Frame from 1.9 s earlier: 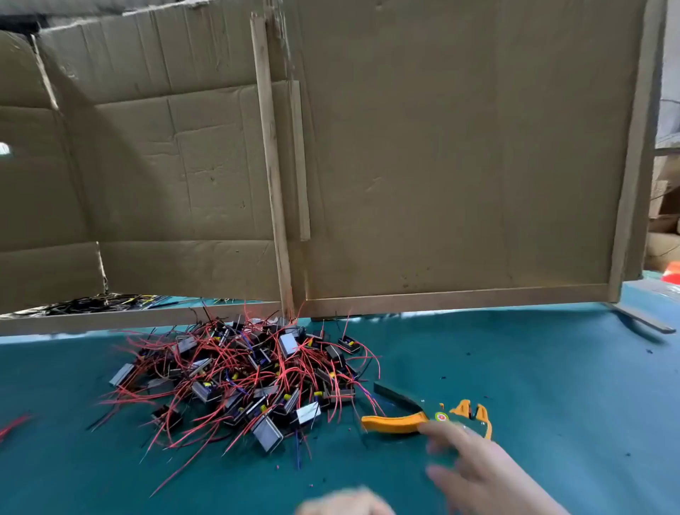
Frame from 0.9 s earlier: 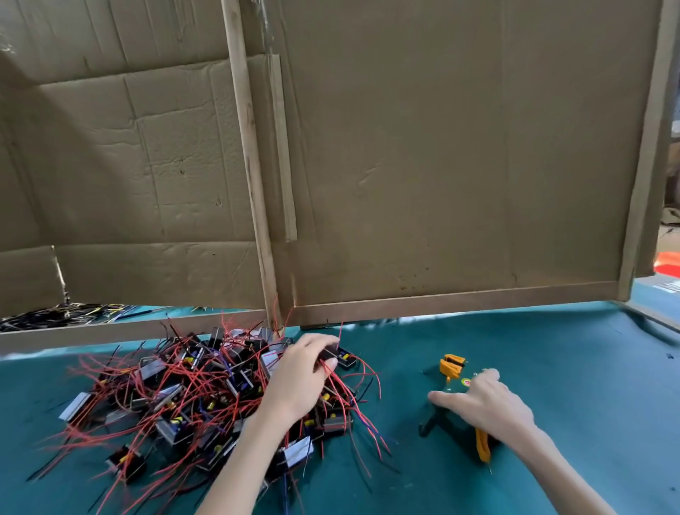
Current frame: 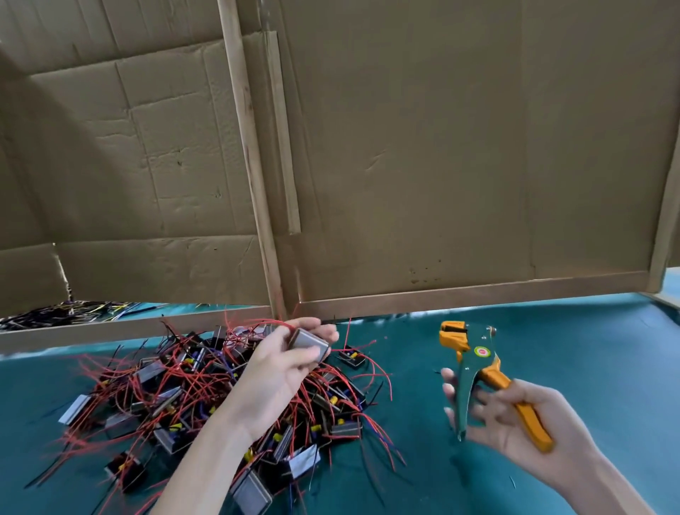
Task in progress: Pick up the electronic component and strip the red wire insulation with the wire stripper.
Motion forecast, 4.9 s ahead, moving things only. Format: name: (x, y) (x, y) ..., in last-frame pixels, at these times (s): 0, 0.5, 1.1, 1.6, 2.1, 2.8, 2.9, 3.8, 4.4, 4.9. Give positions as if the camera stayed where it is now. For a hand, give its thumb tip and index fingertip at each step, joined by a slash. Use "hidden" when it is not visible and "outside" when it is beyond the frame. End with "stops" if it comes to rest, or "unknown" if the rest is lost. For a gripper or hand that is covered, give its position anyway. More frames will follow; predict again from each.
green and orange wire stripper: (480, 363) (482, 371) (473, 374) (461, 383) (454, 403) (454, 416) (459, 416) (453, 414) (453, 427) (443, 407)
black and grey component with red wires: (309, 345) (326, 436) (332, 433) (334, 426) (336, 423) (330, 430) (327, 433) (320, 435) (345, 411) (370, 386)
left hand: (318, 353)/(323, 326) (299, 400)/(350, 396) (350, 373)/(358, 383) (347, 365)/(354, 358) (374, 346)/(376, 353) (379, 358)/(383, 370) (379, 354)/(381, 364) (381, 350)/(391, 369) (379, 370)/(383, 391) (345, 265)/(360, 265)
right hand: (489, 401)/(455, 370) (481, 429)/(437, 376) (470, 439)/(430, 376) (443, 442)/(417, 389) (420, 485)/(407, 450) (404, 484)/(417, 468) (397, 466)/(430, 477) (405, 483)/(404, 456) (392, 475)/(417, 486) (400, 462)/(396, 447)

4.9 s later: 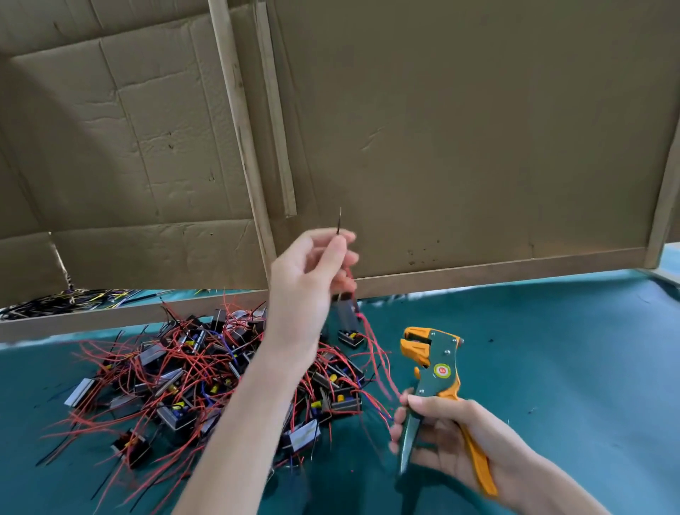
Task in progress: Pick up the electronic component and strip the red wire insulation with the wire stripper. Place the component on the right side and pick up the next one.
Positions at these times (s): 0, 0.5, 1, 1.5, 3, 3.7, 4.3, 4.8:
green and orange wire stripper: (440, 381) (440, 383) (458, 371) (519, 343) (439, 392) (451, 388) (449, 379) (441, 391)
black and grey component with red wires: (347, 314) (516, 360) (539, 365) stops
black and grey component with red wires: (351, 338) (351, 338) (351, 338) (364, 320) (329, 388) (337, 398) (341, 395) (326, 395)
left hand: (340, 241)/(355, 240) (506, 331)/(496, 312) (342, 316)/(330, 312) (356, 298)/(343, 292) (375, 346)/(380, 348) (370, 340)/(368, 346) (371, 351)/(386, 349) (380, 343)/(383, 344)
right hand: (397, 431)/(394, 418) outside (417, 398)/(410, 395) (475, 350)/(467, 345) (407, 453)/(404, 438) (395, 438)/(423, 446) (410, 416)/(411, 413) (402, 442)/(403, 430)

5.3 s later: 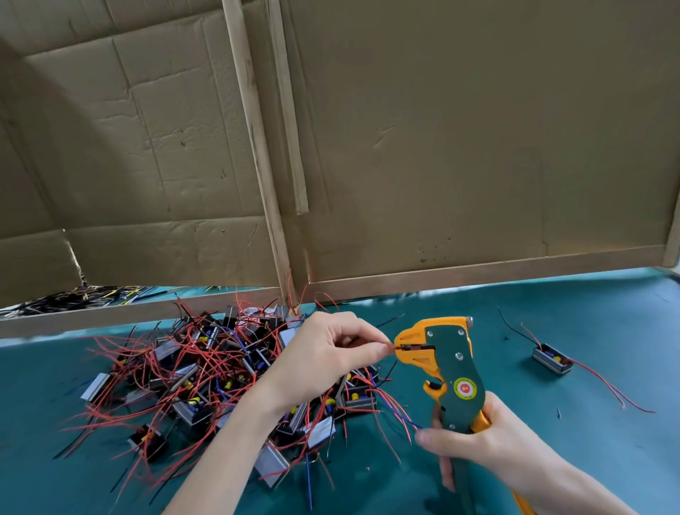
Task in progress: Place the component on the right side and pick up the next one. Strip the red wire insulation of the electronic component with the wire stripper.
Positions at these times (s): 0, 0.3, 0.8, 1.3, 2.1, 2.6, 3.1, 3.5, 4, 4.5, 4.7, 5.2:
green and orange wire stripper: (463, 399) (452, 391) (464, 380) (488, 369) (525, 346) (478, 364) (488, 359) (491, 358) (464, 380) (464, 385) (465, 387) (474, 391)
black and grey component with red wires: hidden hidden (328, 335) (328, 335) (340, 349) (347, 359) (349, 360) (352, 361) (355, 362) (361, 372) (360, 373) (361, 379)
left hand: (388, 347)/(394, 350) (380, 335)/(385, 344) unknown
right hand: (416, 438)/(439, 445) (409, 445)/(405, 434) (428, 407)/(425, 409) (451, 384)/(444, 386) (486, 357)/(475, 351) (441, 416)/(431, 395) (453, 395)/(438, 380) (454, 397)/(439, 378) (429, 437)/(421, 417) (431, 449)/(420, 422) (433, 456)/(424, 428) (416, 434)/(454, 444)

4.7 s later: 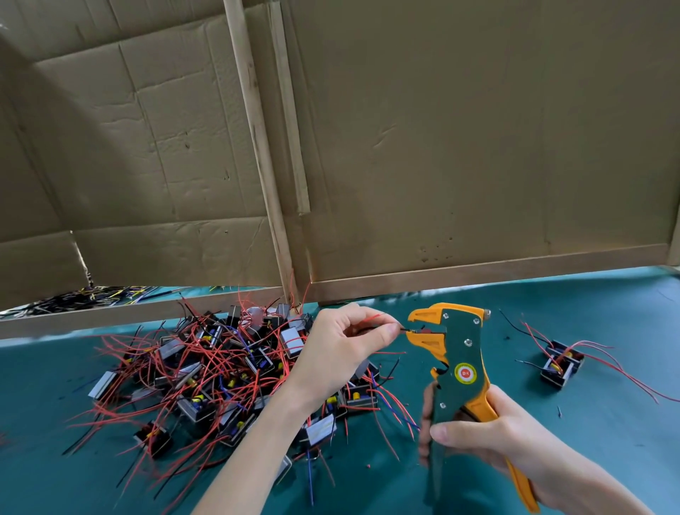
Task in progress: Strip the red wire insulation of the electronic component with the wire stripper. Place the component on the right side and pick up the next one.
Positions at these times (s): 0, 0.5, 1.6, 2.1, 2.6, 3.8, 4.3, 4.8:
green and orange wire stripper: (463, 384) (472, 389) (469, 385) (467, 389) (469, 386) (528, 354) (525, 347) (492, 358)
black and grey component with red wires: (360, 371) (361, 377) hidden hidden (366, 380) (553, 357) stops
left hand: (395, 324)/(403, 328) (399, 334)/(403, 344) (405, 313)/(406, 328) (407, 317)/(408, 333) (400, 322)/(406, 340) (357, 318)/(372, 307) (339, 317)/(333, 316) (371, 339)/(385, 333)
right hand: (432, 452)/(423, 425) (415, 431)/(453, 441) (427, 441)/(424, 419) (423, 447)/(423, 426) (414, 436)/(431, 434) (491, 361)/(480, 358) (491, 364)/(473, 357) (464, 391)/(442, 380)

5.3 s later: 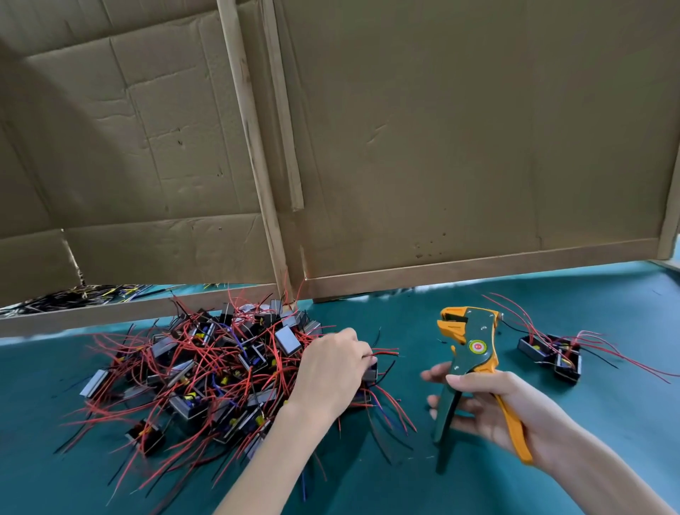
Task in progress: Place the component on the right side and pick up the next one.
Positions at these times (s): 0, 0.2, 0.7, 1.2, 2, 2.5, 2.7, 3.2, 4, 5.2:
green and orange wire stripper: (476, 357) (473, 357) (459, 364) (447, 376) (419, 411) (438, 401) (437, 397) (454, 373) (436, 390) (432, 396)
black and grey component with red wires: (369, 372) (373, 351) (365, 341) (355, 349) hidden hidden hidden hidden (354, 387) (335, 384)
left hand: (379, 345)/(374, 345) (375, 333)/(377, 336) (365, 321)/(359, 321) (358, 323)/(369, 323) (352, 370)/(358, 371) (370, 351)/(374, 356) (371, 356)/(373, 361) (386, 406)/(375, 398) (368, 353)/(376, 338) (360, 339)/(369, 343)
right hand: (449, 391)/(429, 380) (448, 393)/(429, 384) (437, 410)/(416, 399) (424, 430)/(402, 413) (393, 478)/(384, 458) (396, 458)/(410, 450) (387, 443)/(420, 450) (420, 407)/(414, 402) (400, 440)/(397, 428) (392, 440)/(394, 434)

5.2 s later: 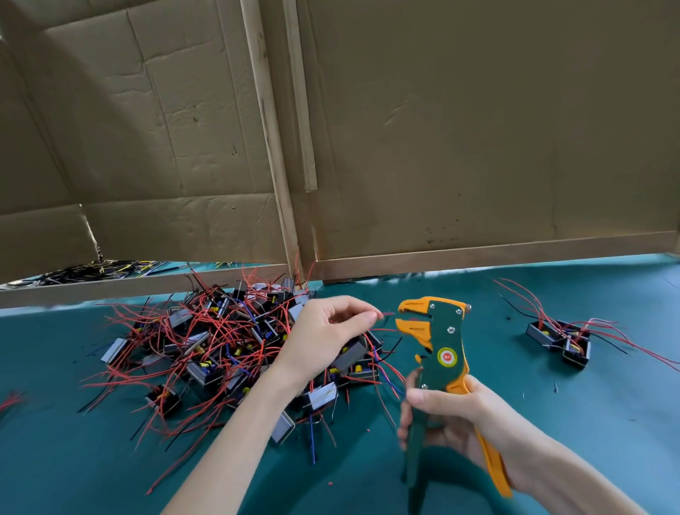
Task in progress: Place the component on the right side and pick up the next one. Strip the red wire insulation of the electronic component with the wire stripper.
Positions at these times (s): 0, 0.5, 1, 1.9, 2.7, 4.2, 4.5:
green and orange wire stripper: (445, 368) (467, 357) (485, 347) (484, 345) (480, 345) (461, 352) (459, 354)
black and grey component with red wires: (348, 356) (527, 283) (528, 334) stops
black and grey component with red wires: (323, 308) (323, 308) (323, 308) (321, 291) (338, 331) (380, 352) (365, 352)
left hand: (374, 315)/(383, 318) (512, 264)/(513, 262) (393, 300)/(417, 289) (327, 283)/(306, 246) (359, 329)/(344, 305) (379, 308)/(385, 316) (380, 297)/(393, 309)

